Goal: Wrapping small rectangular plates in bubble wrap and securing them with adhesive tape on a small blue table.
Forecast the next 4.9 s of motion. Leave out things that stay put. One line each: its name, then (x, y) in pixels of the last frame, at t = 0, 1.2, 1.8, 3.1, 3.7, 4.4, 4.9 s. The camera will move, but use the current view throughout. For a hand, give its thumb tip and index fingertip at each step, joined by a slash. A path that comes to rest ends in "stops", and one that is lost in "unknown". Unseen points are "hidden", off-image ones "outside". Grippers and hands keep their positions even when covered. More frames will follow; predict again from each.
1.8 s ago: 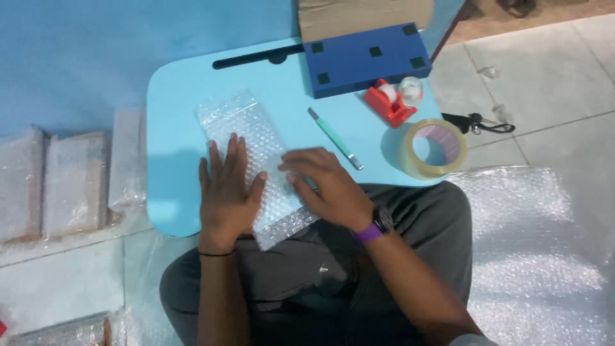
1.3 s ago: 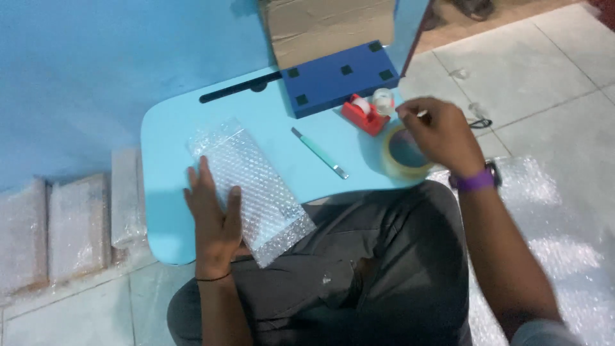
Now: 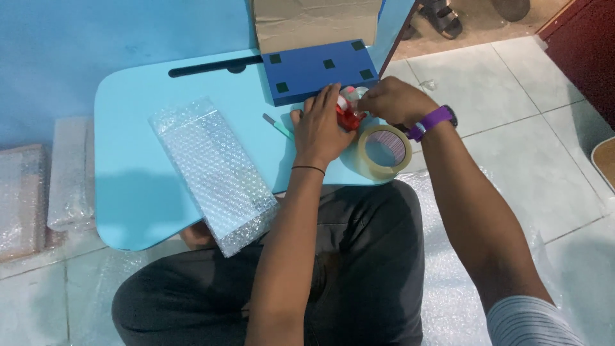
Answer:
red tape dispenser: (347, 112) (345, 106) (349, 109) (321, 111) stops
small piece of clear tape: hidden (364, 112) (390, 107) (198, 168) (223, 144) (217, 162) (223, 160)
left hand: (352, 132)/(340, 84) (354, 124)/(346, 82) (355, 128)/(342, 78) (186, 173)/(194, 170) (192, 185)/(176, 166) (213, 188)/(207, 167) (211, 184)/(210, 167)
right hand: (360, 106)/(361, 109) (371, 116)/(370, 123) (401, 104)/(393, 108) (214, 162)/(209, 160) (227, 144)/(229, 146) (220, 159)/(226, 156) (233, 157)/(238, 147)

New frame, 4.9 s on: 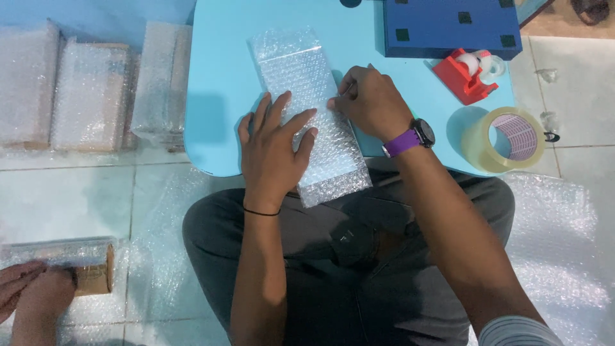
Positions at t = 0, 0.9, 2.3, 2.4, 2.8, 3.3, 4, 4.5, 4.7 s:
left hand: (315, 128)/(314, 110) (330, 186)/(322, 149) (313, 193)/(312, 182) (316, 192)/(309, 181) (314, 179)/(314, 175) (307, 173)/(304, 172) (300, 167)/(297, 171) (292, 170)/(310, 179) (294, 169)/(310, 173)
right hand: (337, 105)/(344, 95) (363, 187)/(349, 183) (341, 185)/(340, 177) (340, 182)/(342, 176) (341, 171)/(341, 173) (354, 159)/(351, 148) (360, 157)/(357, 144) (386, 164)/(381, 148) (344, 215)/(333, 194)

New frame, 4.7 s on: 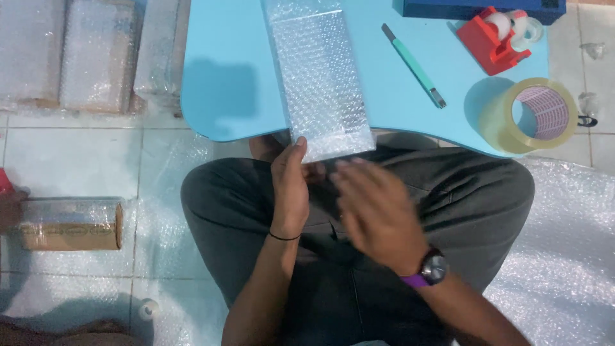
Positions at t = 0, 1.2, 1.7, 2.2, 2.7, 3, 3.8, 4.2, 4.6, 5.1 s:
bubble-wrapped rectangular plate: (322, 84) (320, 70) (313, 71) (314, 70) (311, 73) (319, 78) stops
red tape dispenser: (492, 41) (492, 41) (492, 41) (492, 41) (492, 41) (492, 41) (507, 57) (502, 60) (501, 65) (500, 66)
left hand: (299, 145)/(316, 150) (334, 164)/(328, 130) (322, 156)/(329, 124) (313, 145)/(312, 113) (305, 148)/(290, 111) (320, 172)/(295, 108) (488, 54)/(541, 27) (492, 60)/(529, 38) (483, 64)/(518, 48) (483, 65)/(519, 44)
right hand: (348, 196)/(336, 173) (333, 148)/(326, 116) (342, 142)/(326, 126) (349, 146)/(334, 126) (363, 146)/(348, 120) (505, 150)/(499, 103) (541, 43)/(531, 58) (527, 53)/(519, 63) (542, 56)/(536, 66) (552, 76)/(546, 75)

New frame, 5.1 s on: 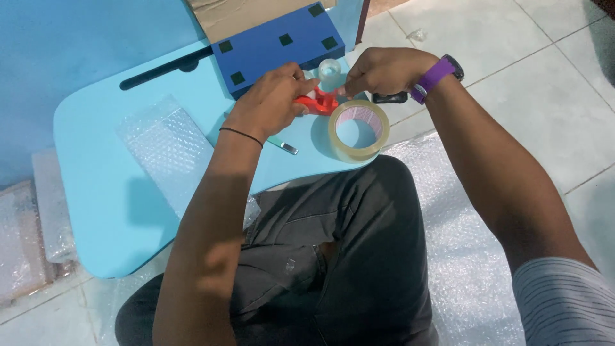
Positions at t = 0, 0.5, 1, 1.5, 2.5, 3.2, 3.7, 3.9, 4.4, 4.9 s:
small piece of clear tape: (333, 92) (338, 91) (334, 93) (333, 93) (347, 92) (279, 137) (219, 173) (213, 180) (177, 217) (252, 169)
left hand: (298, 108)/(313, 83) (298, 106)/(311, 83) (296, 107)/(311, 84) (300, 111)/(312, 90) (305, 112)/(313, 91) (276, 147)/(275, 144) (208, 182)/(214, 190) (189, 204)/(186, 203) (160, 233)/(156, 235) (209, 252)/(188, 222)
right hand: (348, 93)/(352, 91) (348, 92)/(352, 100) (344, 95)/(344, 102) (346, 99)/(343, 102) (361, 96)/(353, 100) (290, 137)/(283, 153) (221, 148)/(255, 189) (234, 158)/(251, 185) (200, 216)/(188, 199) (259, 187)/(249, 161)

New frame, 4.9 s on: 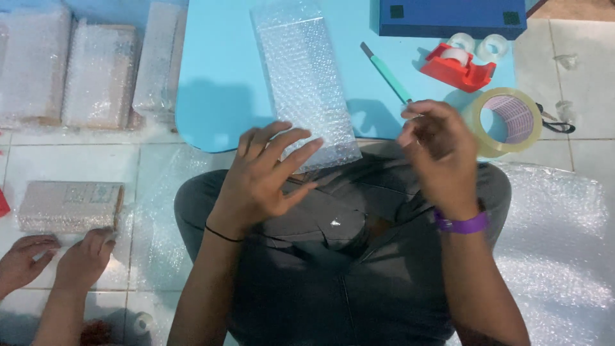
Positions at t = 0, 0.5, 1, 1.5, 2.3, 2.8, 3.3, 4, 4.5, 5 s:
bubble-wrapped rectangular plate: (307, 88) (298, 87) (294, 81) (293, 83) (300, 81) (305, 79) stops
small piece of clear tape: (405, 115) (345, 129) (327, 115) (334, 97) (349, 85) (355, 85) (356, 83) (356, 85) (348, 100) (325, 119)
left hand: (316, 175)/(321, 138) (300, 166)/(308, 154) (298, 148)/(303, 136) (302, 140)/(301, 127) (300, 131)/(303, 127) (293, 120)/(284, 115) (277, 133)/(278, 121) (327, 162)/(329, 130) (320, 162)/(328, 130) (318, 166)/(332, 132)
right hand: (399, 137)/(410, 106) (333, 157)/(322, 150) (326, 142)/(329, 110) (328, 128)/(336, 89) (330, 121)/(352, 79) (334, 118)/(358, 82) (336, 118)/(360, 83) (335, 118)/(361, 84) (356, 96)/(353, 92) (326, 109)/(323, 106)

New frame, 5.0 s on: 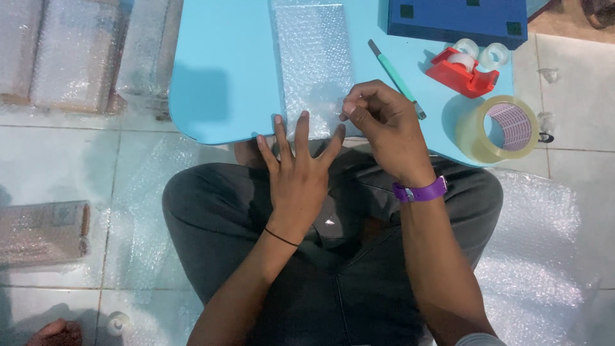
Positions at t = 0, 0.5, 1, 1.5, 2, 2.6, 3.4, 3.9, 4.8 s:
small piece of clear tape: (343, 115) (353, 105) (326, 122) (322, 125) (318, 124) hidden hidden hidden hidden
left hand: (321, 162)/(342, 128) (321, 163)/(341, 129) (320, 165)/(341, 131) (321, 164)/(339, 135) (322, 162)/(332, 137) (323, 173)/(335, 137) (303, 171)/(297, 135) (288, 169)/(282, 127) (240, 84)/(252, 100)
right hand: (345, 104)/(342, 101) (352, 105)/(353, 102) (332, 124)/(329, 116) (329, 127)/(331, 119) (318, 131)/(317, 121) (328, 130)/(324, 100) (315, 165)/(309, 128) (340, 133)/(326, 118) (405, 97)/(397, 78)

